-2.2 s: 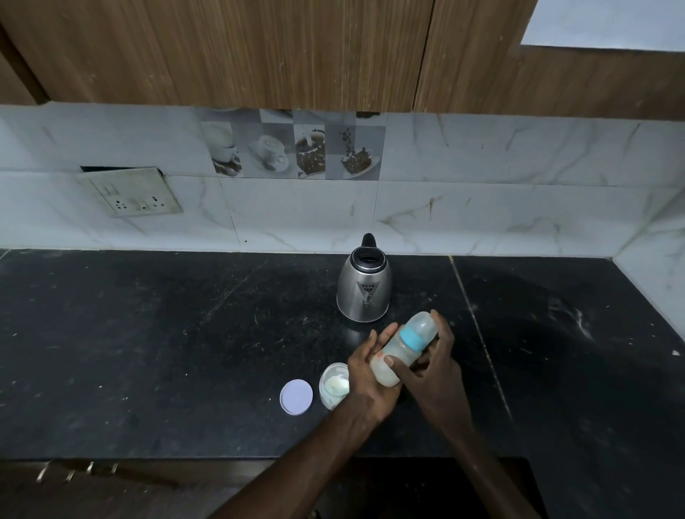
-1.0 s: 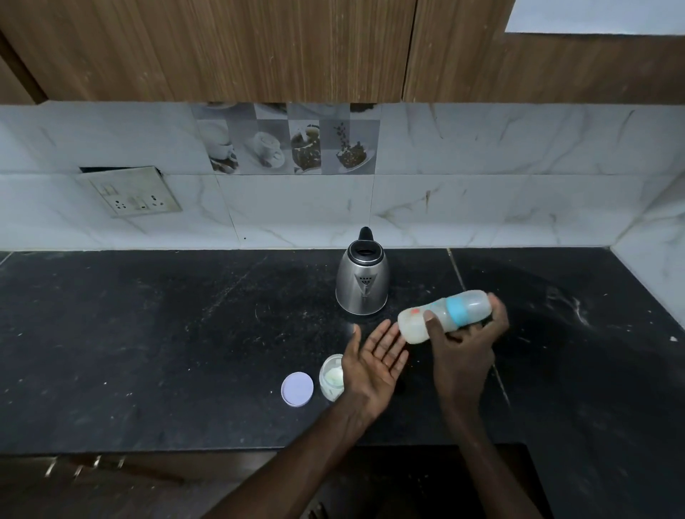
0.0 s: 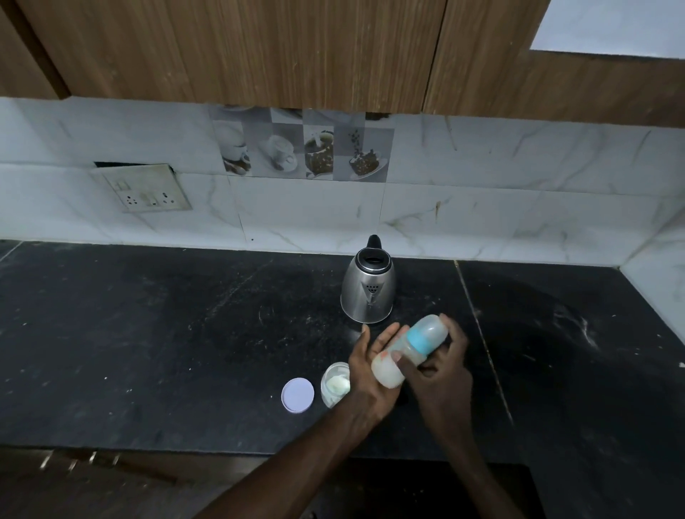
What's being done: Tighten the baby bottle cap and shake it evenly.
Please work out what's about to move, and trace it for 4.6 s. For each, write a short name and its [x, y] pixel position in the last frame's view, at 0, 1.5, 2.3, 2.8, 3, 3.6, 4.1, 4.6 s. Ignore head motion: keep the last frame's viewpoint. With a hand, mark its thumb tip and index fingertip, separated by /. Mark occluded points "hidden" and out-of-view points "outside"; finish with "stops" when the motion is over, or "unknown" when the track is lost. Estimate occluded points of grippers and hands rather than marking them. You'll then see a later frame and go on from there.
baby bottle with blue collar: [410, 350] [438, 326] [415, 341] [455, 324] [423, 341] [476, 320] [420, 330] [464, 325]
right hand: [396, 356]/[442, 317] [428, 326]/[482, 300] [407, 343]/[447, 306] [447, 323]/[497, 305] [418, 336]/[461, 313] [465, 314]/[520, 307] [413, 327]/[455, 300] [458, 321]/[509, 309]

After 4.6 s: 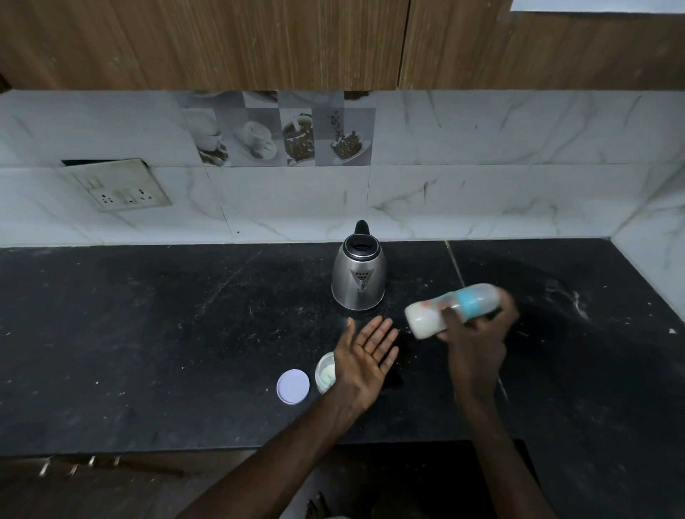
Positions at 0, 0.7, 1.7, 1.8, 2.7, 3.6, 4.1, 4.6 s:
baby bottle with blue collar: [453, 309] [450, 311] [500, 281] [444, 297] [409, 304] [413, 310] [438, 306] [444, 317]
left hand: [359, 321]/[384, 324] [359, 315]/[385, 318] [354, 311]/[381, 313] [353, 310]/[380, 312] [351, 303]/[377, 305] [350, 306]/[375, 308] stops
right hand: [447, 305]/[498, 290] [440, 306]/[486, 291] [483, 277]/[550, 273] [439, 291]/[501, 272] [403, 298]/[444, 277] [408, 303]/[450, 282] [427, 301]/[472, 288] [434, 310]/[475, 295]

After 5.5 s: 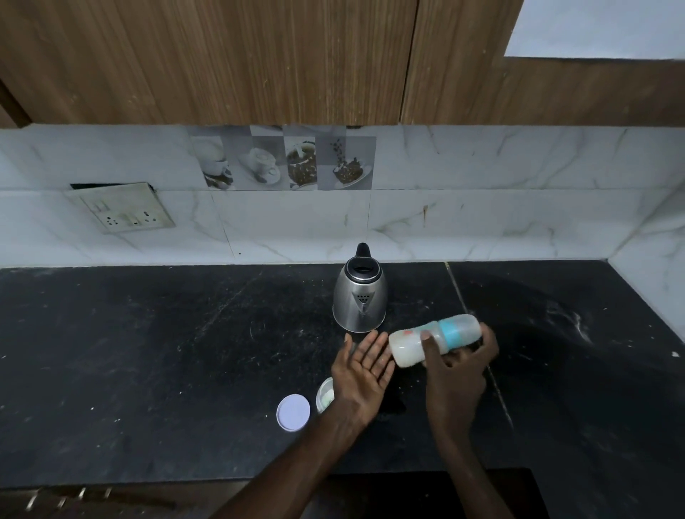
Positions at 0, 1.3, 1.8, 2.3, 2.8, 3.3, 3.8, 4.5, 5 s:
baby bottle with blue collar: [435, 339] [403, 345] [430, 329] [428, 330] [407, 339] [394, 348] [439, 325] [430, 332] [421, 344]
right hand: [421, 335]/[471, 320] [404, 337]/[440, 308] [421, 323]/[468, 308] [418, 323]/[467, 307] [403, 334]/[447, 307] [392, 343]/[434, 314] [431, 319]/[479, 303] [423, 328]/[468, 309] [416, 340]/[459, 315]

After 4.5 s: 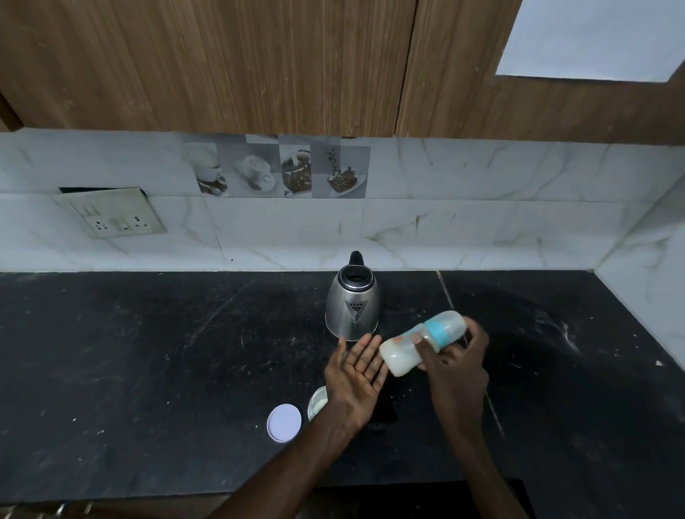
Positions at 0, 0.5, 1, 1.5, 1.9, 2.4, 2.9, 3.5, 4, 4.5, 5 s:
baby bottle with blue collar: [423, 342] [414, 354] [406, 360] [455, 343] [422, 353] [416, 347] [427, 350] [444, 351] [422, 355] [397, 366] [431, 334]
left hand: [351, 338]/[375, 340] [354, 340]/[379, 342] [359, 344]/[385, 345] [357, 347]/[382, 346] [365, 345]/[392, 347] [363, 346]/[388, 348] [360, 347]/[385, 347] [363, 349]/[387, 349] [355, 348]/[381, 348] [360, 344]/[385, 346] [355, 341]/[382, 342]
right hand: [416, 338]/[460, 319] [410, 350]/[452, 325] [404, 354]/[446, 324] [443, 340]/[496, 325] [414, 350]/[460, 320] [419, 338]/[463, 313] [424, 342]/[467, 322] [433, 344]/[474, 331] [421, 344]/[455, 327] [393, 363]/[430, 335] [422, 342]/[472, 306]

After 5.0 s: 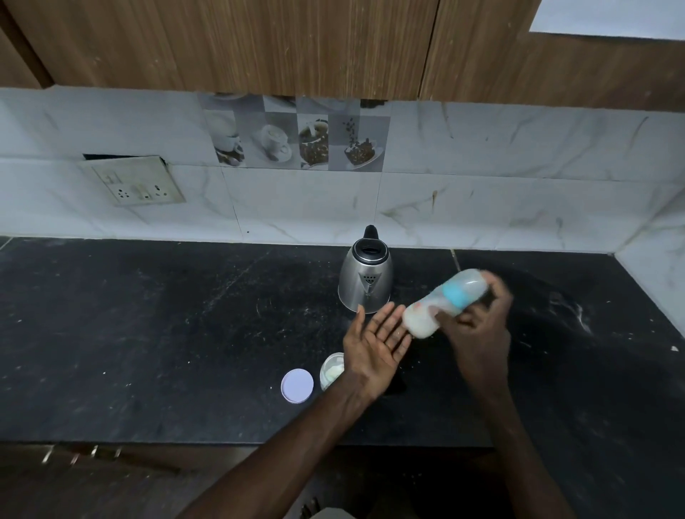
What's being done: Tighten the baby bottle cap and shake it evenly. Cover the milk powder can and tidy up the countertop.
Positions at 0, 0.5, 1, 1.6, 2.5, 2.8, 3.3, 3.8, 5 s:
baby bottle with blue collar: [445, 303] [413, 325] [466, 316] [428, 331] [396, 326] [392, 342] [386, 363] [387, 368] hidden
round lavender lid: [298, 385] [298, 385] [298, 385] [298, 385] [298, 385] [298, 385] [301, 383] [305, 381] [341, 355]
left hand: [369, 308]/[395, 312] [366, 311]/[392, 317] [360, 313]/[385, 316] [367, 312]/[394, 316] [370, 315]/[396, 321] [330, 327]/[339, 318] [322, 393]/[305, 354] [315, 395]/[307, 369] [356, 402]/[316, 346]
right hand: [436, 310]/[488, 277] [407, 324]/[458, 292] [456, 312]/[513, 308] [416, 332]/[467, 309] [404, 349]/[431, 314] [394, 365]/[418, 332] [382, 386]/[402, 358] [392, 398]/[402, 366] [336, 374]/[340, 336]

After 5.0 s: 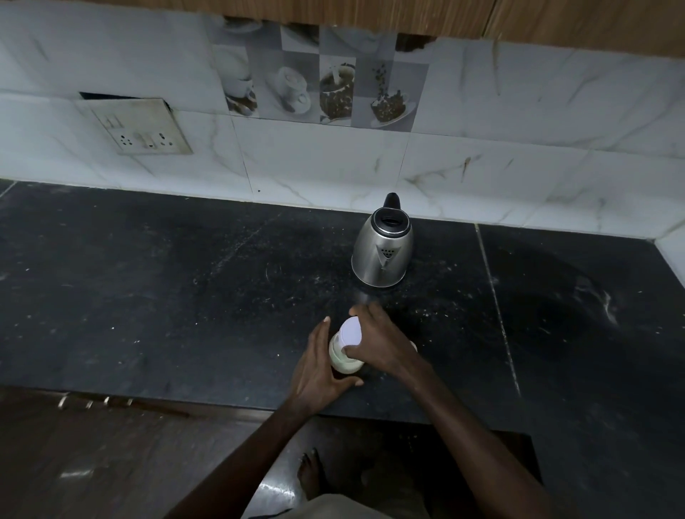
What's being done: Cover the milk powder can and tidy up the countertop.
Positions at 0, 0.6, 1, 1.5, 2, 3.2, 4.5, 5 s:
round lavender lid: [353, 333] [345, 345] [346, 346] [345, 343] [348, 345] [343, 343] [352, 336] [352, 336]
left hand: [365, 380]/[326, 319] [364, 367]/[326, 318] [363, 370]/[331, 322] [362, 373]/[331, 326] [364, 374]/[332, 326] [363, 361]/[330, 327] [365, 375]/[335, 324] [365, 361]/[338, 320]
right hand: [346, 351]/[352, 312] [354, 362]/[345, 328] [356, 364]/[342, 330] [328, 348]/[352, 319] [348, 329]/[364, 322] [333, 357]/[348, 325] [408, 371]/[425, 325] [398, 374]/[417, 327]

